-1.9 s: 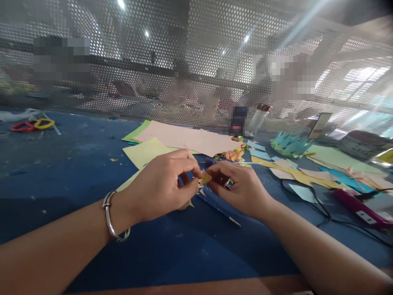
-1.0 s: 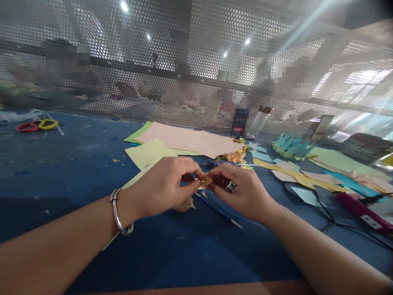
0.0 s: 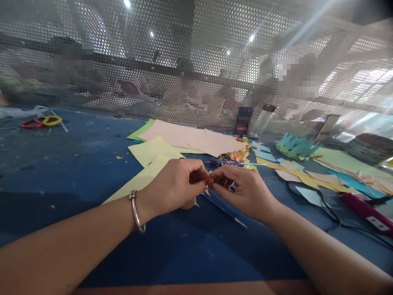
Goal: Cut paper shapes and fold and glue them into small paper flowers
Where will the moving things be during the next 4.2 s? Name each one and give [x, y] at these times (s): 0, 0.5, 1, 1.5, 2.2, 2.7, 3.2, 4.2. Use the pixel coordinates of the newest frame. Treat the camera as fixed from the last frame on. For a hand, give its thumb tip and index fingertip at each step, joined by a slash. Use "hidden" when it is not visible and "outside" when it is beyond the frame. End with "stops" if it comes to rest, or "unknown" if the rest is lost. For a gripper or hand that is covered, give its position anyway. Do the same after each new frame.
left hand: [202, 183]/[208, 183] [203, 181]/[205, 181] [205, 182]/[207, 182] [207, 182]/[206, 181] [206, 182]/[206, 180] [209, 183]/[206, 182] [205, 176]/[205, 177] [203, 182]/[205, 181]

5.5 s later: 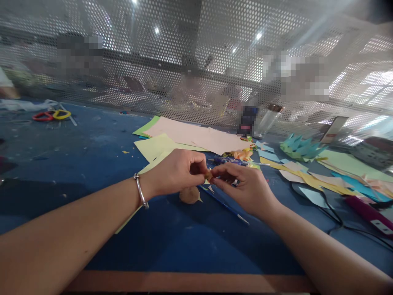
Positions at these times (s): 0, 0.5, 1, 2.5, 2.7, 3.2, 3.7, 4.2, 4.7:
left hand: [203, 178]/[206, 177] [203, 177]/[208, 177] [207, 172]/[207, 171] [208, 171]/[209, 172] [206, 173]/[208, 174] [205, 176]/[208, 176] [205, 180]/[207, 178] [215, 176]/[207, 175] [215, 181]/[208, 177]
right hand: [215, 181]/[209, 177] [212, 181]/[209, 179] [216, 175]/[213, 174] [215, 174]/[214, 169] [215, 177]/[211, 174] [212, 180]/[209, 178] stops

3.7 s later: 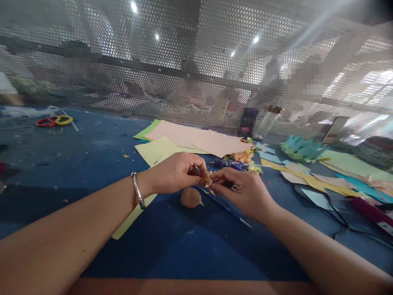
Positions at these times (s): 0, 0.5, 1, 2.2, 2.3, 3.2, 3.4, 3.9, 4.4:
left hand: [207, 183]/[209, 181] [216, 179]/[209, 178] [217, 183]/[210, 180] [210, 184]/[211, 182] [208, 185]/[211, 183] [211, 181]/[212, 182] [212, 184]/[212, 184] [209, 184]/[212, 187] [208, 182]/[212, 185]
right hand: [213, 186]/[210, 182] [218, 182]/[212, 179] [217, 184]/[211, 180] [216, 185]/[212, 188] [215, 187]/[212, 191] [219, 185]/[216, 186] [219, 186]/[217, 188] [222, 189]/[221, 196] [221, 186]/[220, 194]

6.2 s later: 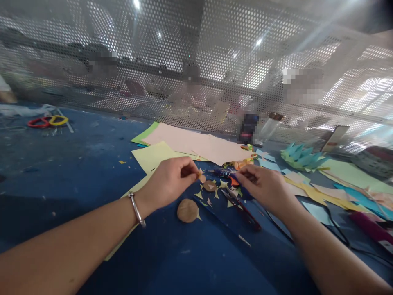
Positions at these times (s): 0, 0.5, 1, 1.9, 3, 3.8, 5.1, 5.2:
small peach paper flower: [202, 177] [191, 163] [189, 161] [196, 165] [199, 166] stops
blue hot glue gun: [228, 174] [234, 175] [236, 162] [247, 152] [238, 162] stops
left hand: [197, 176]/[198, 177] [193, 165]/[191, 164] [191, 163]/[188, 161] [198, 167]/[193, 165] [200, 171]/[195, 170] stops
right hand: [236, 176]/[238, 179] [238, 186]/[246, 187] [242, 173]/[245, 172] [248, 169]/[258, 173] [236, 179]/[245, 184] [239, 180]/[252, 192] stops

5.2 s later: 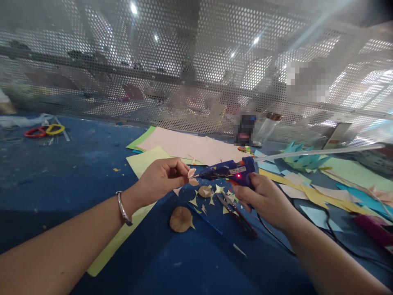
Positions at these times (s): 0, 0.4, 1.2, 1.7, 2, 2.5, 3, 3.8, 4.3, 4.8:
small peach paper flower: [192, 174] [191, 174] [191, 175] [190, 169] [177, 152] [185, 160] [178, 157] [174, 155] [176, 155] [179, 158]
blue hot glue gun: [233, 170] [232, 170] [232, 171] [235, 167] [231, 168] [227, 178] [221, 186] stops
left hand: [194, 181]/[187, 179] [194, 181]/[187, 179] [193, 180]/[187, 180] [190, 174]/[186, 172] [179, 159]/[175, 154] [184, 167]/[183, 164] [177, 162]/[177, 160] [174, 159]/[174, 158] [174, 160]/[174, 159] [179, 163]/[178, 162]
right hand: [233, 187]/[246, 203] [234, 188]/[246, 206] [235, 188]/[247, 204] [230, 182]/[242, 192] [230, 177]/[238, 186] [231, 183]/[245, 195] [195, 167]/[195, 167] [199, 170]/[195, 169] [192, 169]/[190, 170] [198, 211]/[194, 214]

